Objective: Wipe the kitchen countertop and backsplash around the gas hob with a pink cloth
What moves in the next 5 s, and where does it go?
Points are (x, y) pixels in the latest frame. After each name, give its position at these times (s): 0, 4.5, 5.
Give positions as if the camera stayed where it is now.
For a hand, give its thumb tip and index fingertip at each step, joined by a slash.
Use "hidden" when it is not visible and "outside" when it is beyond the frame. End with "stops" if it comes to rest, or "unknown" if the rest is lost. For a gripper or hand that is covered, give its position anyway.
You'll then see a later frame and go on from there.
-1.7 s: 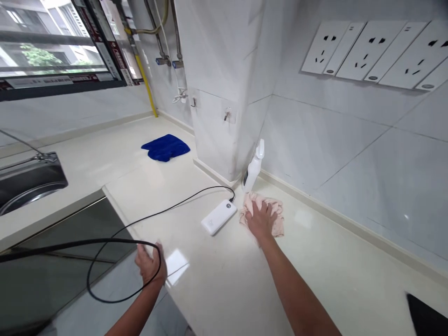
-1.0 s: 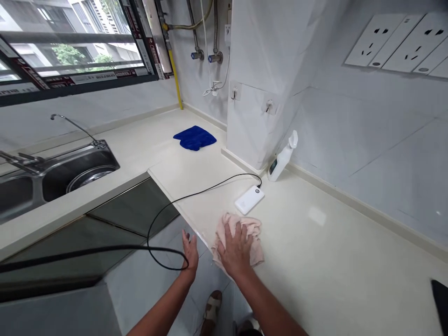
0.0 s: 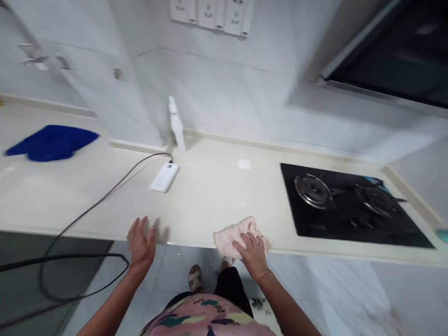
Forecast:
pink cloth: (240, 239) (285, 163) (281, 170)
right hand: (241, 254)/(231, 244) (276, 166)/(273, 161) (272, 173)/(273, 169)

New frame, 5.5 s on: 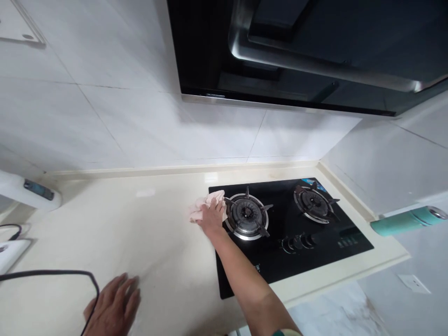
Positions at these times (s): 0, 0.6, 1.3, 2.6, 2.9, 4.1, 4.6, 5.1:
pink cloth: (209, 208) (208, 221) (274, 253) (314, 281) (256, 297) (191, 218) (211, 196) (196, 229)
right hand: (196, 221)/(202, 208) (196, 242)/(202, 226) (271, 265)/(276, 262) (301, 276)/(312, 275) (244, 304)/(255, 294) (190, 217)/(194, 212) (204, 199)/(210, 193) (190, 231)/(200, 223)

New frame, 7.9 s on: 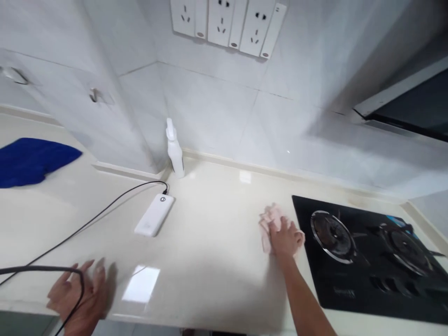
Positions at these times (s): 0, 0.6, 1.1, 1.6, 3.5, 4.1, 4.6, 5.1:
pink cloth: (278, 230) (209, 188) (170, 297) (280, 250) (339, 325) (292, 304) (295, 300) (356, 285)
right hand: (270, 224)/(280, 219) (200, 191)/(205, 181) (143, 325)/(149, 282) (271, 247)/(279, 237) outside/(350, 318) (287, 333)/(294, 296) (292, 326)/(293, 290) (347, 296)/(353, 280)

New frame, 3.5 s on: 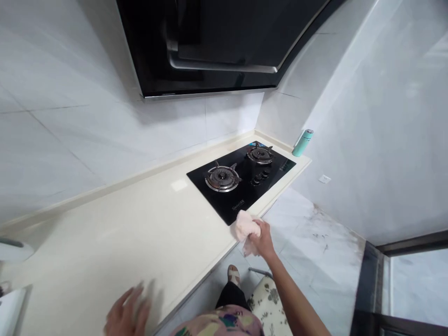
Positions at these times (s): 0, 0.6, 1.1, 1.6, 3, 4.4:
pink cloth: (246, 231) (219, 250) (218, 246) (242, 201) (276, 193) (193, 233)
left hand: (141, 306)/(143, 283) (218, 267)/(214, 244) (220, 258)/(215, 237) (204, 255)/(203, 239) (205, 253)/(203, 242) (179, 259)/(184, 255)
right hand: (254, 234)/(250, 221) (221, 272)/(214, 244) (221, 264)/(214, 241) (241, 212)/(240, 200) (278, 187)/(280, 188) (206, 243)/(200, 234)

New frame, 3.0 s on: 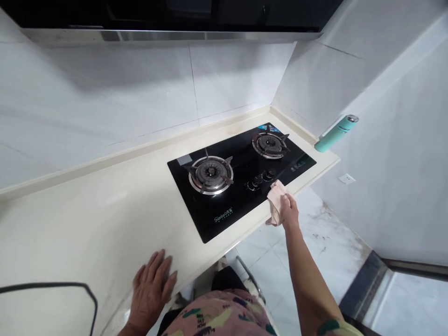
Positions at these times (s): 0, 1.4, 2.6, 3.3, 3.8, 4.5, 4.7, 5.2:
pink cloth: (277, 202) (149, 260) (149, 185) (178, 259) (159, 203) (22, 276) (21, 319) (132, 223)
left hand: (170, 275)/(170, 259) (123, 297)/(132, 290) (169, 187)/(164, 176) (195, 280)/(202, 259) (174, 210)/(175, 197) (48, 260)/(37, 251) (54, 293)/(41, 282) (154, 225)/(152, 210)
right hand: (282, 197)/(284, 195) (165, 273)/(159, 262) (198, 244)/(207, 230) (214, 242)/(218, 228) (209, 241)/(216, 230) stops

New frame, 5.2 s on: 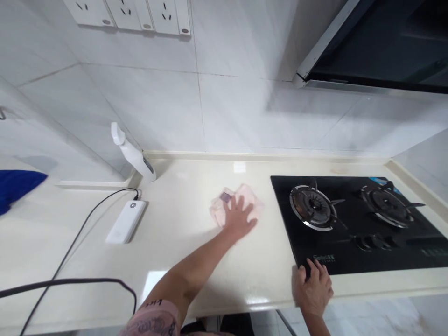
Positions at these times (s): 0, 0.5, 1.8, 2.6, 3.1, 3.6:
pink cloth: (235, 207) (217, 249) (163, 261) (193, 178) (243, 256) (193, 281)
left hand: (255, 220)/(251, 205) (226, 273)/(228, 252) (178, 263)/(177, 244) (208, 177)/(202, 170) (254, 288)/(258, 263) (184, 308)/(189, 274)

